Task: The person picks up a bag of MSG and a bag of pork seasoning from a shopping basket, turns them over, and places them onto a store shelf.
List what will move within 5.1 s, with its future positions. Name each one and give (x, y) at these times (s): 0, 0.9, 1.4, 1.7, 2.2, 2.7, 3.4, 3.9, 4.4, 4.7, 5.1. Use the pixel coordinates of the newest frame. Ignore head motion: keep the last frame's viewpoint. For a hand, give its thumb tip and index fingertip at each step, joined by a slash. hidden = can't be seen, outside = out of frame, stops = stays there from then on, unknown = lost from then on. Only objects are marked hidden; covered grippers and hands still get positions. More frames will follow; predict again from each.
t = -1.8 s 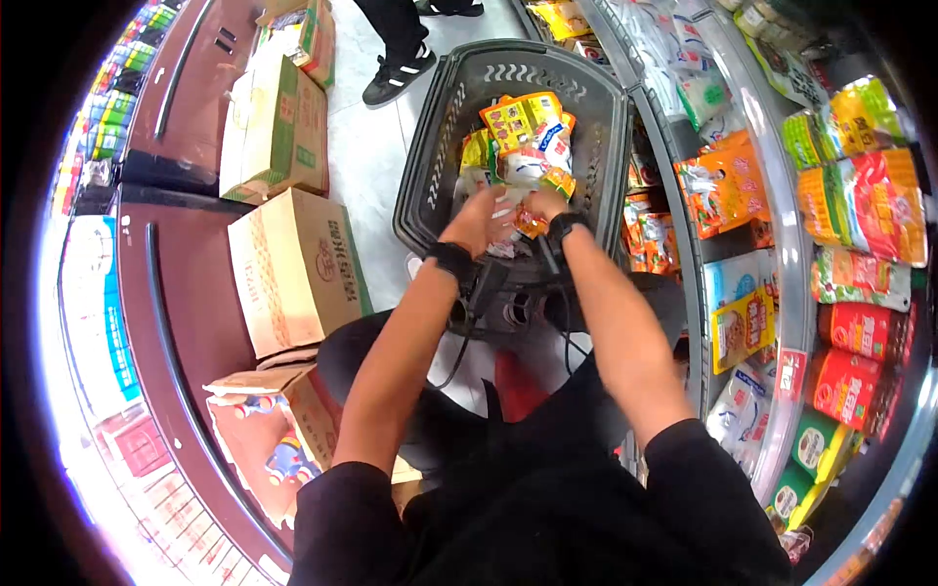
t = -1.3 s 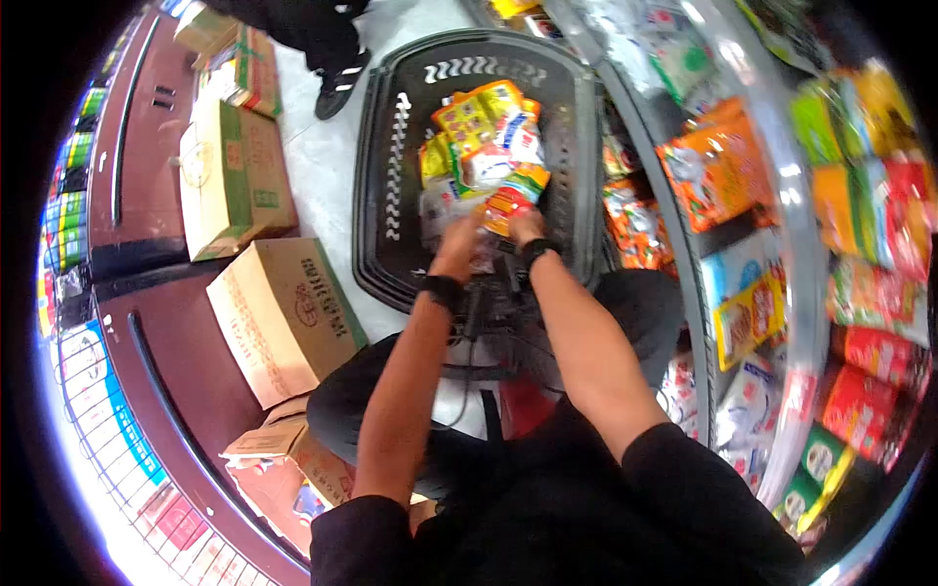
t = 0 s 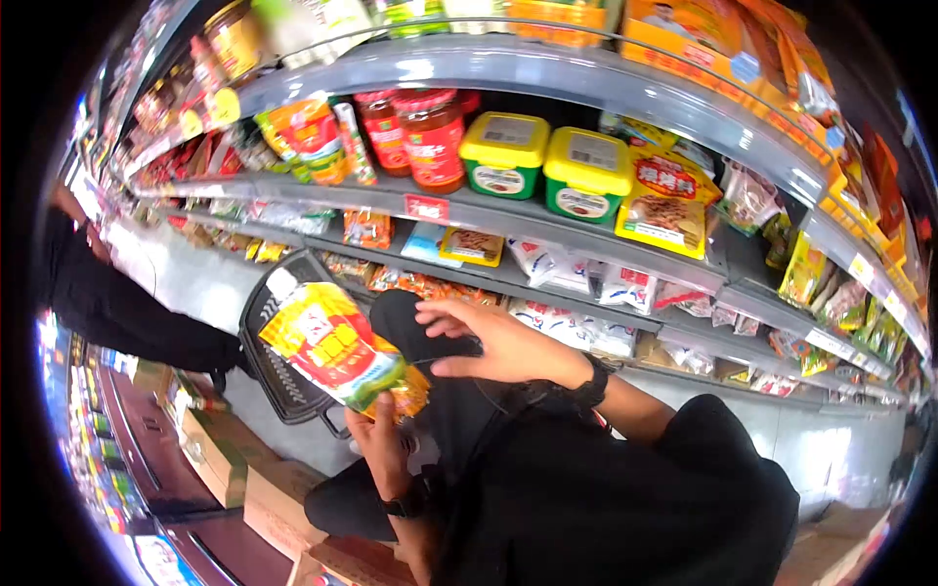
red and yellow spouted seasoning pouch: (340, 349) (715, 204) hidden hidden hidden hidden hidden hidden hidden hidden hidden
left hand: (384, 391)/(372, 372) (700, 259)/(683, 196) (611, 310)/(610, 277) (427, 348)/(425, 321) (374, 374)/(374, 353) (310, 437)/(312, 424) (267, 413)/(265, 409) (292, 425)/(294, 418) (341, 388)/(331, 384) (319, 375)/(313, 371) (270, 351)/(281, 349)
right hand: (439, 375)/(424, 309) (729, 188)/(720, 187) (667, 175)/(686, 148) (666, 174)/(679, 156) (673, 217)/(702, 198) (319, 292)/(309, 278) (327, 338)/(323, 327) (548, 383)/(557, 385) (564, 389)/(568, 400) (489, 321)/(493, 320) (274, 336)/(273, 334)

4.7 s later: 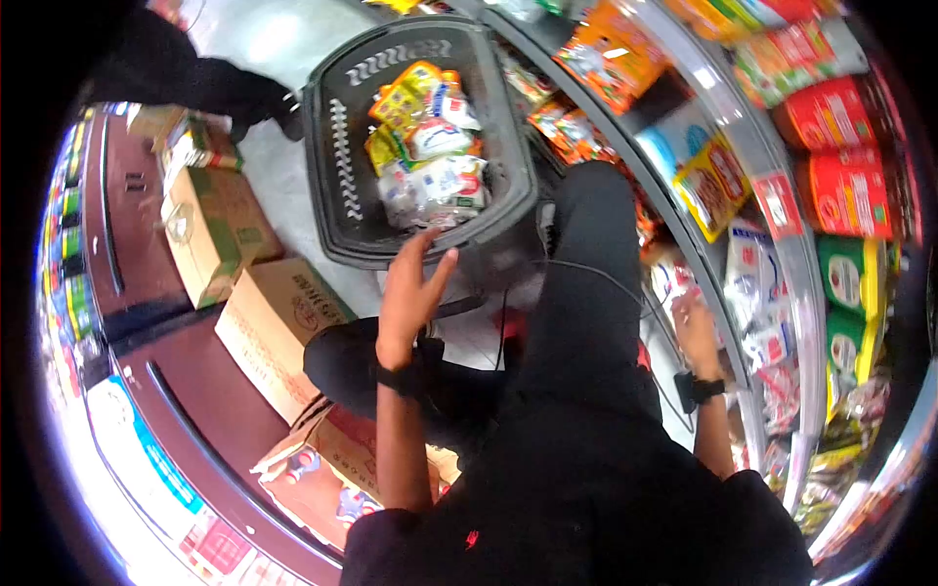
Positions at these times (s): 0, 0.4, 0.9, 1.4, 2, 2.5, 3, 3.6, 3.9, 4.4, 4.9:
white MSG bag with blue stripe: (444, 182) (444, 182) (431, 195) (424, 159) (626, 301) (758, 355) (753, 336) (760, 297) (757, 294) (772, 333) (772, 333)
left hand: (452, 254)/(435, 232) (355, 149)/(373, 149) (411, 188)/(421, 198) (445, 202)/(407, 159) (623, 357)/(618, 316) (752, 368)/(759, 344) (730, 349)/(730, 331) (565, 326)/(572, 304) (558, 322)/(565, 301) (534, 334)/(544, 315) (453, 490)/(452, 469)
right hand: (678, 304)/(678, 301) (373, 130)/(371, 123) (420, 176)/(415, 169) (408, 143)/(418, 132) (658, 359)/(655, 328) (757, 380)/(752, 375) (786, 322)/(796, 320) (788, 296)/(795, 289) (785, 290)/(787, 286) (739, 315)/(745, 305) (550, 491)/(523, 461)

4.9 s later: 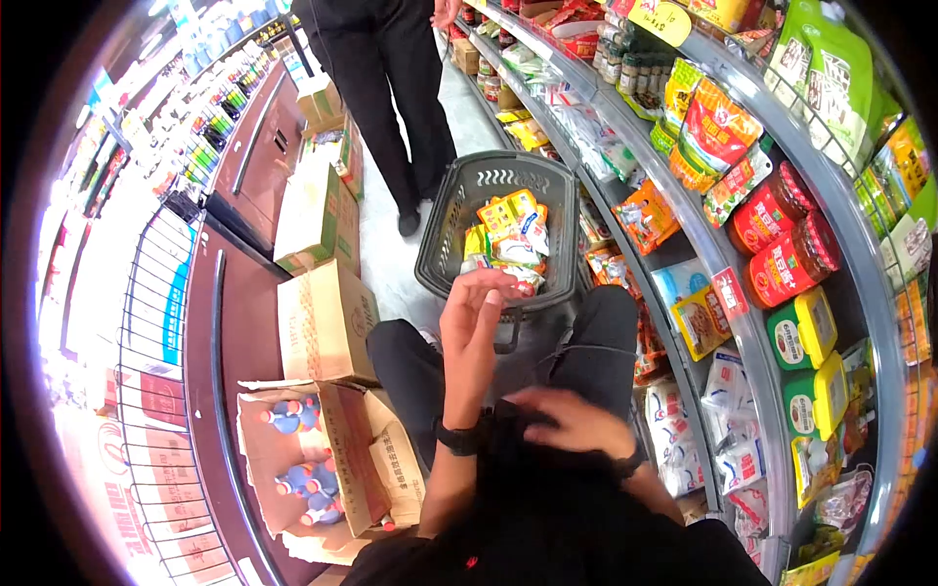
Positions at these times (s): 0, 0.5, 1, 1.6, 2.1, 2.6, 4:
left hand: (496, 293)/(503, 279) (540, 277)/(541, 263) (510, 302)/(509, 287) (383, 35)/(380, 30) (387, 89)/(388, 89) (405, 313)/(406, 291) (420, 445)/(423, 449)
right hand: (523, 435)/(512, 402) (518, 425)/(508, 417) (494, 447)/(491, 427) (515, 259)/(510, 251) (535, 238)/(532, 237) (592, 390)/(591, 381) (619, 475)/(627, 454)

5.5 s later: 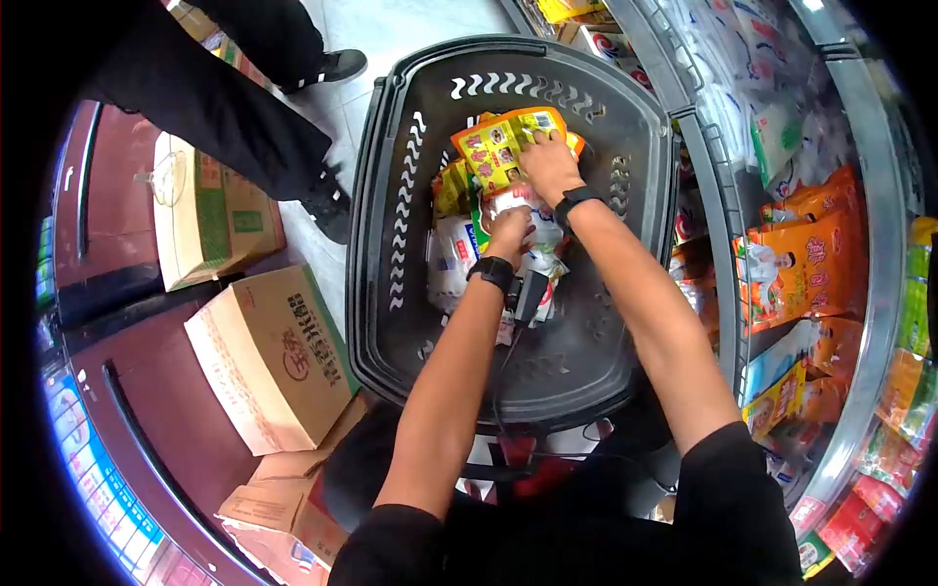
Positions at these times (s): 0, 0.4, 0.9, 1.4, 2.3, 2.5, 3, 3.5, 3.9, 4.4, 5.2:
white MSG bag with blue stripe: (545, 183) (540, 235) outside (732, 527) (738, 474) (750, 481) stops
left hand: (530, 206)/(528, 208) (563, 323)/(519, 269) outside (725, 551)/(727, 538) outside unknown
right hand: (531, 168)/(532, 165) (593, 279)/(600, 251) outside (724, 554)/(730, 541) (750, 501)/(750, 498) (716, 537)/(725, 532) (717, 493)/(730, 481) outside outside outside outside

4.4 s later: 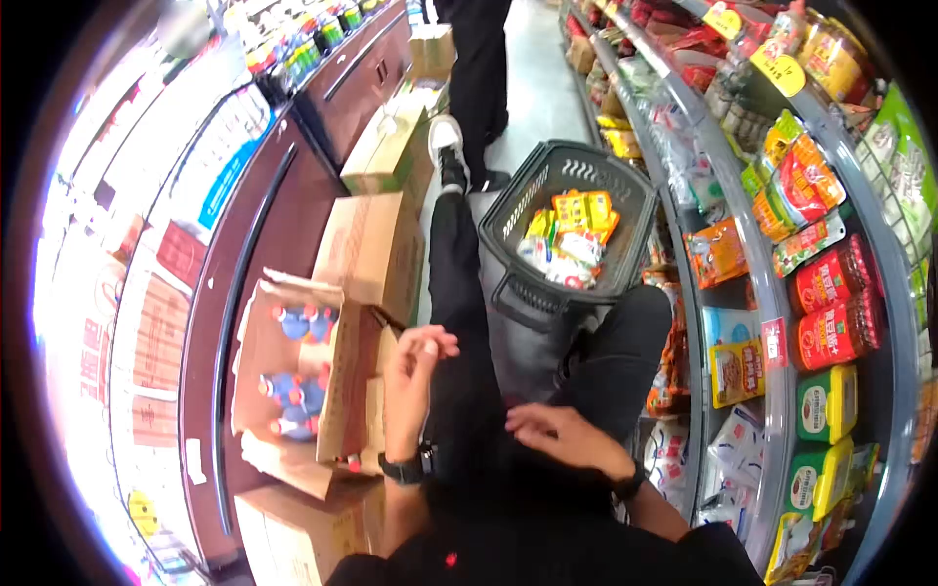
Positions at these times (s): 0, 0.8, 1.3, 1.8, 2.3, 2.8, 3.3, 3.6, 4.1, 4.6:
white MSG bag with blue stripe: (536, 255) (536, 255) (546, 250) (554, 231) (585, 222) (628, 338) (668, 433) (729, 485) (723, 481) (736, 449)
left hand: (434, 345)/(443, 335) (536, 224)/(541, 220) (543, 241)/(542, 252) (549, 222)/(548, 228) (578, 277)/(578, 247) (613, 372)/(619, 353) (657, 443)/(660, 430) (743, 478)/(756, 462) (735, 432)/(742, 428) (559, 252)/(560, 254)
right hand: (524, 439)/(516, 416) (638, 275)/(634, 264) (562, 262)/(564, 262) (569, 234)/(571, 233) (604, 255)/(599, 242) (658, 404)/(666, 390) (676, 470)/(688, 456) (742, 510)/(746, 504) (763, 498)/(765, 505) (712, 342)/(732, 333)

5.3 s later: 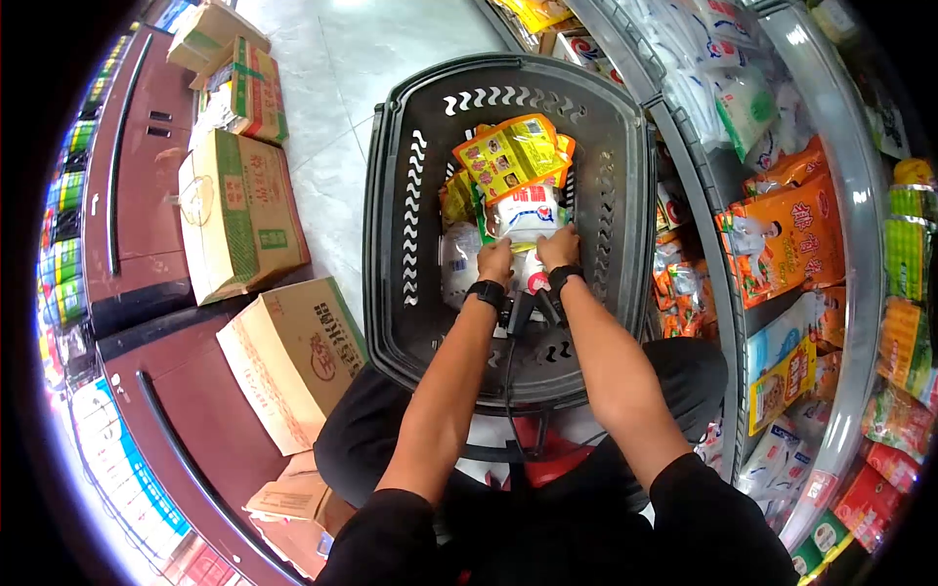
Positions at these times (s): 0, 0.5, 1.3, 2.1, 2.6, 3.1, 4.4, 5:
white MSG bag with blue stripe: (526, 215) (536, 280) outside outside outside (754, 545) (756, 484) outside
left hand: (507, 238)/(506, 243) (508, 286)/(508, 283) outside outside outside (723, 545)/(741, 521) (688, 533)/(698, 517) (516, 575)/(527, 537)
right hand: (543, 234)/(563, 230) (574, 273)/(572, 271) outside outside outside (729, 528)/(733, 519) (786, 484)/(787, 478) (690, 550)/(691, 540)

